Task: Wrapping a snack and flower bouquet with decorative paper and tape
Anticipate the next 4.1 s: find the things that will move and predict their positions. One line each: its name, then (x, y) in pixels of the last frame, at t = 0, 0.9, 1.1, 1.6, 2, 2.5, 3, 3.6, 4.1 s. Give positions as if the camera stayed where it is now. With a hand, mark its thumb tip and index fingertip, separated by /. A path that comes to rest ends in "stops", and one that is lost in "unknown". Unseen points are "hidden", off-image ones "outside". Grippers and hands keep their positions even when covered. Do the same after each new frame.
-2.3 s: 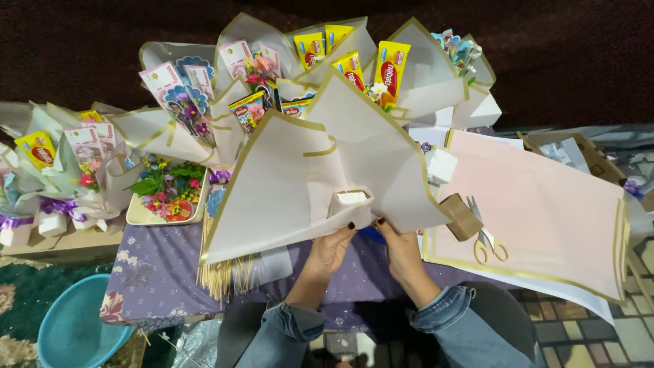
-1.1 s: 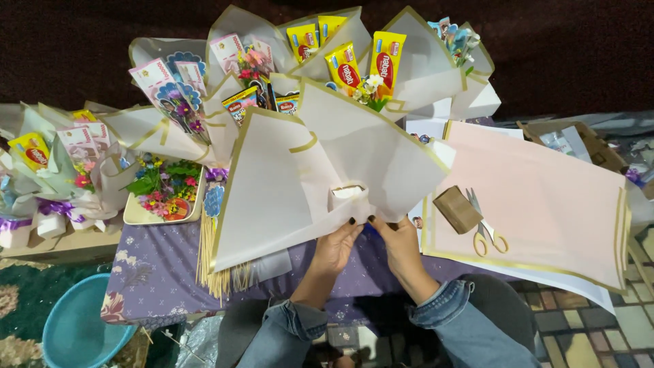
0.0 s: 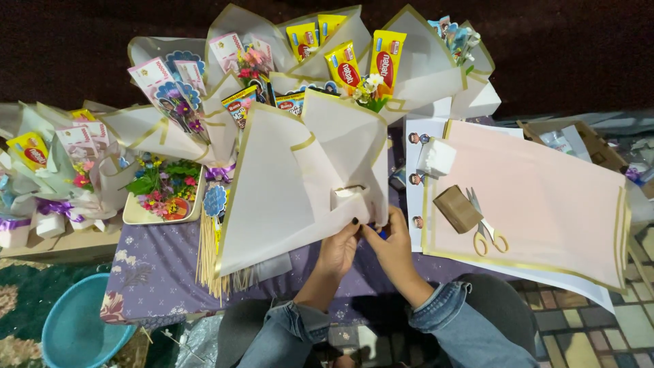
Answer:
gold-edged wrapping paper with foam block: (319, 176) (330, 176) (329, 175) (330, 173) (333, 168) (341, 165) (345, 161) (351, 158) (365, 151)
left hand: (360, 222)/(352, 198) (362, 223)/(354, 201) (361, 221)/(354, 200) (361, 220)/(354, 197) (360, 222)/(352, 198) (362, 226)/(354, 202) (352, 229)/(344, 196) (337, 224)/(317, 178) (356, 234)/(323, 192)
right hand: (364, 228)/(377, 207) (374, 215)/(378, 212) (374, 216)/(378, 213) (369, 217)/(374, 208) (370, 220)/(373, 206) (367, 225)/(373, 210) (369, 228)/(373, 208) (372, 221)/(377, 204) (379, 216)/(387, 199)

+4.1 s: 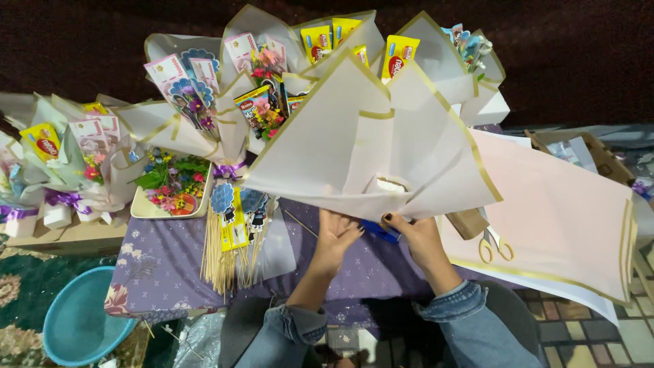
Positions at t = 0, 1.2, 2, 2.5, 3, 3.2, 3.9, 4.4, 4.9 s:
gold-edged wrapping paper with foam block: (374, 153) (369, 161) (386, 155) (388, 157) (387, 161) (395, 163) (395, 167) (355, 174) (380, 167)
left hand: (363, 235)/(331, 192) (307, 201)/(316, 182) (349, 227)/(347, 207) (345, 218)/(346, 204) (341, 218)/(343, 205) (343, 219)/(341, 208) (350, 222)/(339, 205) (303, 198)/(303, 195) (309, 218)/(321, 197)
right hand: (386, 218)/(395, 201) (374, 215)/(388, 210) (382, 219)/(391, 205) (383, 220)/(393, 205) (381, 222)/(391, 204) (380, 224)/(389, 208) (378, 227)/(387, 211) (374, 229)/(384, 211) (379, 224)/(386, 207)

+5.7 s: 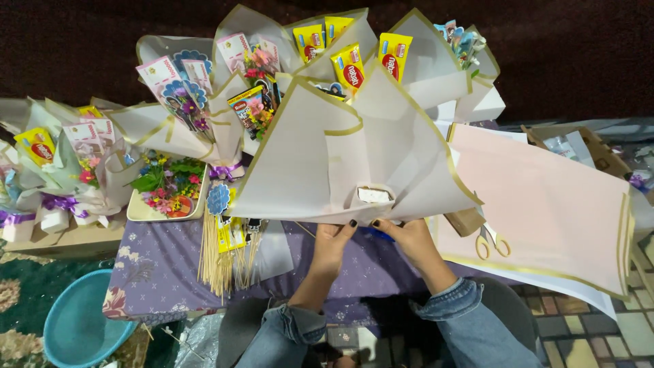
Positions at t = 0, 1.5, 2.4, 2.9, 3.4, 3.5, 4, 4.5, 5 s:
gold-edged wrapping paper with foam block: (358, 162) (364, 157) (356, 165) (347, 188) (341, 194) (338, 196) (334, 202) (348, 208) (344, 222)
left hand: (357, 225)/(345, 205) (343, 221)/(339, 202) (361, 230)/(355, 212) (352, 229)/(344, 209) (325, 220)/(321, 204) (314, 227)/(313, 213) (295, 212)/(299, 200) (266, 209)/(277, 198) (280, 246)/(285, 225)
right hand: (376, 227)/(386, 205) (380, 221)/(389, 200) (369, 225)/(382, 210) (378, 243)/(384, 213) (370, 244)/(369, 219) (371, 246)/(369, 221) (372, 243)/(371, 222) (397, 239)/(395, 223) (401, 244)/(399, 231)

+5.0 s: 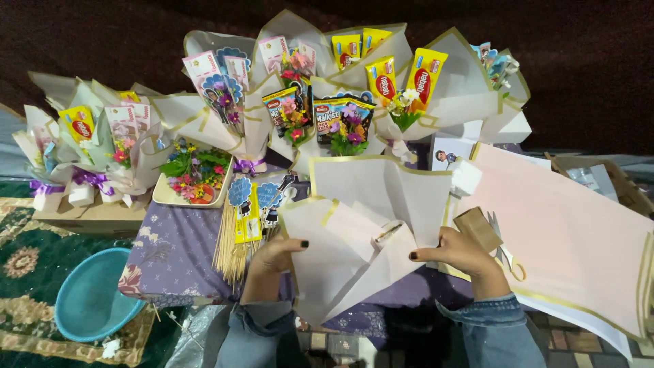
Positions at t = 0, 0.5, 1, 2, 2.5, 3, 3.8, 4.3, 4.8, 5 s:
gold-edged wrapping paper with foam block: (366, 230) (372, 228) (411, 180) (348, 192) (359, 181) (364, 176) (368, 173) (416, 190) (420, 164) (389, 167)
left hand: (301, 246)/(307, 227) (299, 219)/(298, 213) (306, 218)/(306, 215) (396, 252)/(389, 230) (393, 249)/(379, 220) (383, 232)/(369, 219) (392, 253)/(380, 226) (401, 282)/(400, 233) (414, 270)/(391, 238) (401, 257)/(379, 224)
right hand: (421, 259)/(419, 246) (429, 260)/(427, 246) (432, 236)/(437, 216) (384, 248)/(382, 217) (397, 240)/(384, 214) (406, 247)/(390, 212) (384, 260)/(396, 212) (395, 262)/(425, 231) (433, 237)/(439, 226) (412, 243)/(417, 231)

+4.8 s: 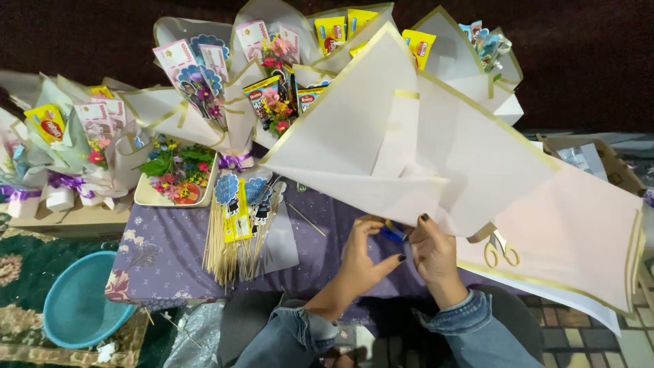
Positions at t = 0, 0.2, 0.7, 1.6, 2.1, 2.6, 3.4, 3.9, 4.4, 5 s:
gold-edged wrapping paper with foam block: (407, 148) (376, 152) (365, 160) (350, 159) (351, 159) (354, 172) (367, 203) (369, 209) stops
left hand: (404, 258)/(379, 227) (390, 245)/(367, 212) (375, 228)/(368, 209) (361, 220)/(354, 201) (358, 221)/(354, 203) (361, 225)/(358, 204) (369, 249)/(371, 236) (372, 257)/(371, 241) (374, 260)/(374, 240) (375, 253)/(375, 238)
right hand: (422, 223)/(428, 211) (402, 229)/(406, 217) (394, 225)/(397, 217) (456, 194)/(475, 181) (449, 208)/(476, 183) (417, 215)/(423, 196) (389, 211)/(381, 207) (386, 218)/(380, 216) (387, 221)/(380, 220) (389, 223)/(382, 222)

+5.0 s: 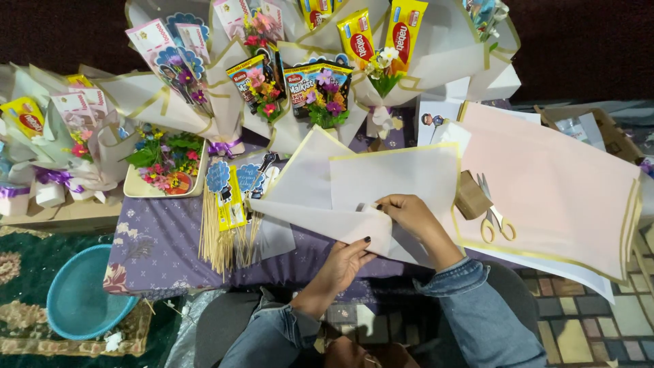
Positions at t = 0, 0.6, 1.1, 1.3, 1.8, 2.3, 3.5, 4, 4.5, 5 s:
gold-edged wrapping paper with foam block: (363, 198) (357, 196) (308, 171) (314, 169) (375, 220) (360, 221) (312, 134) (313, 135) (344, 153) (355, 156)
left hand: (371, 241)/(370, 226) (377, 242)/(366, 226) (342, 219)/(330, 197) (335, 228)/(332, 216) (328, 251)/(335, 226) (323, 244)/(321, 225) (312, 190)/(299, 172) (313, 193)/(302, 173) (344, 206)/(335, 181) (357, 214)/(351, 192)
right hand: (383, 210)/(377, 209) (394, 194)/(387, 189) (350, 256)/(356, 261) (357, 238)/(363, 236) (427, 186)/(441, 164) (409, 196)/(405, 182) (378, 221)/(378, 235) (340, 251)/(337, 222) (370, 220)/(379, 201) (379, 216)/(396, 196)

